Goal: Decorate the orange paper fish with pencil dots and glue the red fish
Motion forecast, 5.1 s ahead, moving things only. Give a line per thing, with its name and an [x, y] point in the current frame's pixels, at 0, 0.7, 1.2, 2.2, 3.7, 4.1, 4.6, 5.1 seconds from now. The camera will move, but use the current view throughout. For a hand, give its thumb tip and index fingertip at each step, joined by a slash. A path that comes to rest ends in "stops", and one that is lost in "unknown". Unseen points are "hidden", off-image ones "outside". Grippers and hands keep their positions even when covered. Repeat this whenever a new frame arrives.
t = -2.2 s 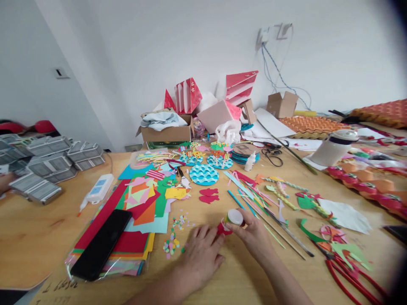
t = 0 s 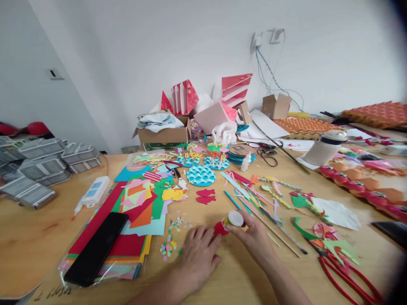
small glue bottle with yellow label: [233, 220] [244, 214] [240, 218] [236, 216] [226, 217] [232, 219] [236, 215] [227, 215]
right hand: [227, 224]/[232, 222] [236, 218]/[238, 216] [231, 221]/[234, 219] [226, 220]/[230, 217] [218, 222]/[222, 219] [224, 224]/[228, 222] [227, 220]/[231, 217] [223, 219]/[226, 218]

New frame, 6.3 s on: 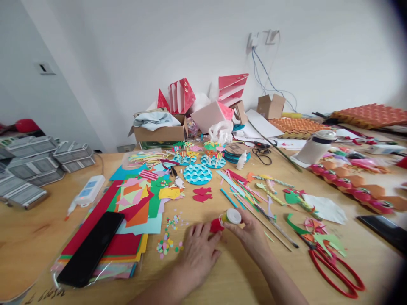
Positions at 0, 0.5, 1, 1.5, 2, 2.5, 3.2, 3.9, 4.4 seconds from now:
small glue bottle with yellow label: [230, 218] [230, 218] [223, 223] [225, 221] [228, 219] [231, 218] [224, 222] [223, 220] [219, 214]
left hand: [221, 252]/[222, 233] [212, 250]/[216, 235] stops
right hand: [224, 221]/[227, 221] [223, 222]/[227, 222] [217, 226]/[221, 224] [217, 223]/[222, 225] [220, 222]/[225, 223] [223, 222]/[227, 224] [215, 225]/[221, 225] [216, 222]/[220, 223] [213, 219]/[218, 220]

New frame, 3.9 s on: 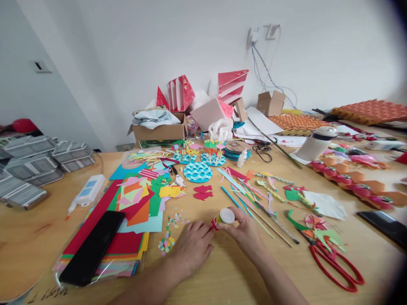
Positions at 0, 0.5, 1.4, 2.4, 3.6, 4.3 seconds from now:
small glue bottle with yellow label: [225, 217] [221, 212] [232, 215] [234, 211] [232, 207] [229, 207]
right hand: [217, 220]/[221, 220] [214, 217]/[219, 217] [225, 219]/[228, 218] [226, 217]/[229, 216] [223, 210]/[226, 210] [219, 212]/[223, 211]

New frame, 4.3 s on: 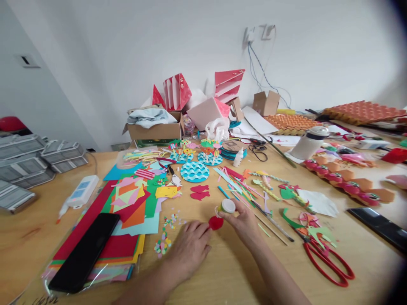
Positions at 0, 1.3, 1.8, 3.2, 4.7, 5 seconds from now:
small glue bottle with yellow label: [226, 207] [217, 212] [218, 213] [229, 208] [229, 215] [230, 211]
right hand: [216, 212]/[220, 211] [210, 215]/[215, 217] [213, 216]/[218, 219] [221, 212]/[224, 211] [223, 219]/[226, 217] [221, 215]/[225, 213]

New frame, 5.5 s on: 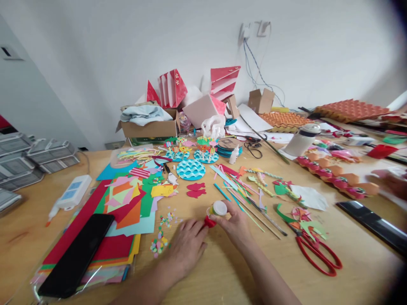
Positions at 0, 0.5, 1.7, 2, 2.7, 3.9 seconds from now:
small glue bottle with yellow label: [218, 209] [219, 209] [227, 208] [228, 209] [223, 214] [224, 206]
right hand: [211, 214]/[215, 213] [212, 214]/[215, 212] [218, 213]/[221, 209] [220, 214]/[224, 210] [216, 220]/[219, 215] [217, 211]/[220, 208]

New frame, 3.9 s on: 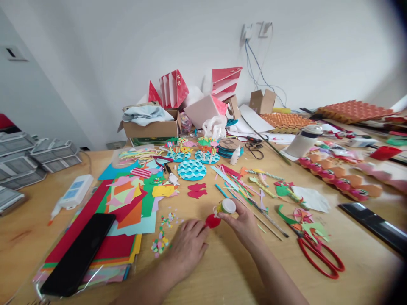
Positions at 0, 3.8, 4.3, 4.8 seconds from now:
small glue bottle with yellow label: [226, 207] [245, 156] stops
left hand: [205, 243]/[212, 230] [204, 244]/[211, 246] [200, 245]/[209, 247] [200, 246]/[209, 249]
right hand: [218, 212]/[222, 208] [251, 189]/[249, 191] [247, 194]/[246, 196] [241, 194]/[247, 198]

